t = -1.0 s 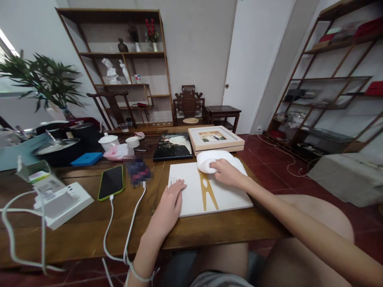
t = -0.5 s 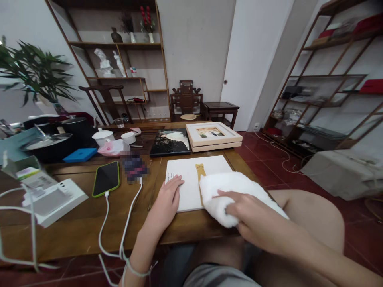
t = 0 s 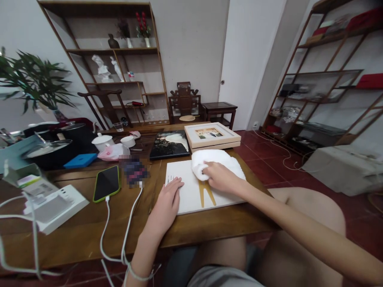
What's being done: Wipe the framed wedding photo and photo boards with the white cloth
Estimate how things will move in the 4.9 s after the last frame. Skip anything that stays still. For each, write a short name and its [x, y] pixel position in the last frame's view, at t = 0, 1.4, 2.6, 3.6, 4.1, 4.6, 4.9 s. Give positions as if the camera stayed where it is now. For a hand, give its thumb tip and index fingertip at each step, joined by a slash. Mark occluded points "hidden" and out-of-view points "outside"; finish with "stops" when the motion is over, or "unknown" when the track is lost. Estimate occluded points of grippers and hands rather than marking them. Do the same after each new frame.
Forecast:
white cloth: [217, 166] [217, 185] [181, 163] [244, 192] [221, 158] [239, 187] [221, 161]
right hand: [213, 177]/[206, 180] [216, 204]/[205, 207] [179, 174]/[175, 178] [257, 209]/[247, 216] [224, 165]/[219, 169] [251, 202]/[240, 208] [229, 172]/[218, 175]

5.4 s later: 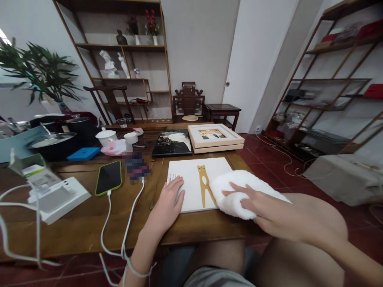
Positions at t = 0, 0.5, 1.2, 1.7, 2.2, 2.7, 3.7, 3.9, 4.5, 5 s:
white cloth: [242, 191] [224, 160] [232, 176] [230, 188] [216, 165] [225, 197] [215, 176] [205, 164] [226, 159] [242, 186]
right hand: [254, 209]/[238, 212] [226, 166]/[221, 170] [233, 179]/[227, 182] [230, 209]/[217, 211] [210, 173]/[203, 175] [223, 221]/[207, 219] [215, 191]/[205, 193] [196, 173]/[191, 175] [222, 165]/[217, 168] [251, 203]/[239, 207]

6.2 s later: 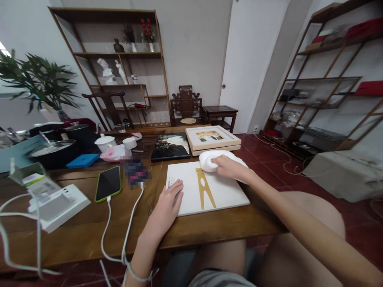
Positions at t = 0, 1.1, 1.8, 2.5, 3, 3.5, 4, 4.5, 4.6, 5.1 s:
white cloth: [221, 161] [224, 180] [215, 167] [214, 175] [213, 203] [198, 165] [217, 161] [244, 192] [240, 185] [229, 171]
white wedding photo board: [204, 187] [201, 186] [203, 188] [201, 188] [201, 178] [203, 189] stops
left hand: [182, 193]/[186, 186] [182, 193]/[186, 186] [183, 193]/[186, 186] [183, 193]/[186, 186] [180, 188]/[182, 178] [182, 193]/[187, 190] stops
right hand: [222, 169]/[216, 173] [224, 199]/[212, 201] [212, 181]/[204, 183] [208, 190]/[200, 191] [213, 227]/[203, 232] [188, 177]/[183, 178] [209, 164]/[206, 167] [251, 210]/[241, 217] [246, 201]/[236, 206] [231, 185]/[223, 189]

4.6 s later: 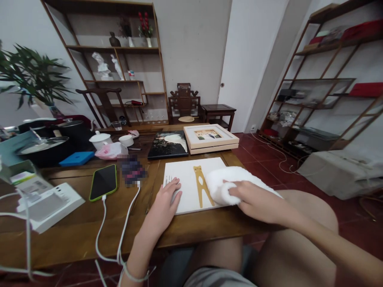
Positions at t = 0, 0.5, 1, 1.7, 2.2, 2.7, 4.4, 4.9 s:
white cloth: [238, 184] [227, 170] [239, 169] [241, 174] [243, 174] [222, 182] [226, 182] [226, 182]
white wedding photo board: [200, 185] [201, 186] [201, 185] [205, 185] [205, 183] [189, 189] hidden hidden
left hand: [181, 192]/[183, 189] [181, 192]/[183, 188] [180, 192]/[182, 184] [167, 187]/[165, 180] [171, 180]/[168, 172] [147, 189]/[143, 167] unknown
right hand: [244, 200]/[233, 205] [229, 184]/[221, 187] [238, 177]/[230, 179] [249, 193]/[239, 196] [246, 190]/[240, 192] [222, 204]/[219, 211] [179, 149]/[179, 145] [170, 160]/[166, 152]

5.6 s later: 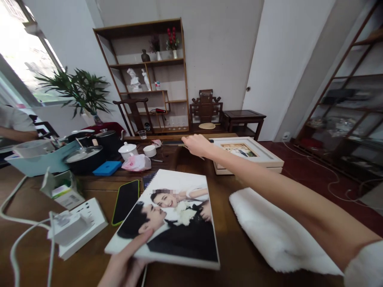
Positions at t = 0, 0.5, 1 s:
white wedding photo board: [172, 215] [179, 172] [191, 161]
black wedding photo board: [180, 143] [200, 126] [286, 116]
left hand: [147, 222]/[159, 218] [163, 176]/[167, 170] [179, 163]/[180, 163]
right hand: [192, 145]/[185, 143] [219, 128]/[214, 121] [357, 133]/[345, 120]

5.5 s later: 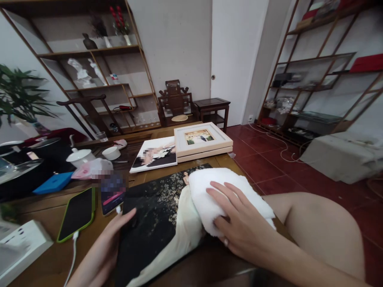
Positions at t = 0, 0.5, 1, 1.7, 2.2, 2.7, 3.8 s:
white cloth: [224, 199] [225, 203] [221, 207] [211, 205] [219, 208] [218, 203] [222, 210]
black wedding photo board: [165, 223] [172, 216] [172, 207] stops
left hand: [138, 212]/[143, 206] [155, 208]/[152, 202] [168, 213]/[161, 194] [177, 243]/[191, 225] [179, 243]/[195, 222] [179, 239]/[201, 216] [200, 207]/[198, 191]
right hand: [216, 230]/[218, 227] [204, 267]/[207, 238] [250, 205]/[252, 196] [225, 193]/[231, 190] [241, 202]/[248, 205] [232, 178]/[233, 181] [225, 263]/[222, 264]

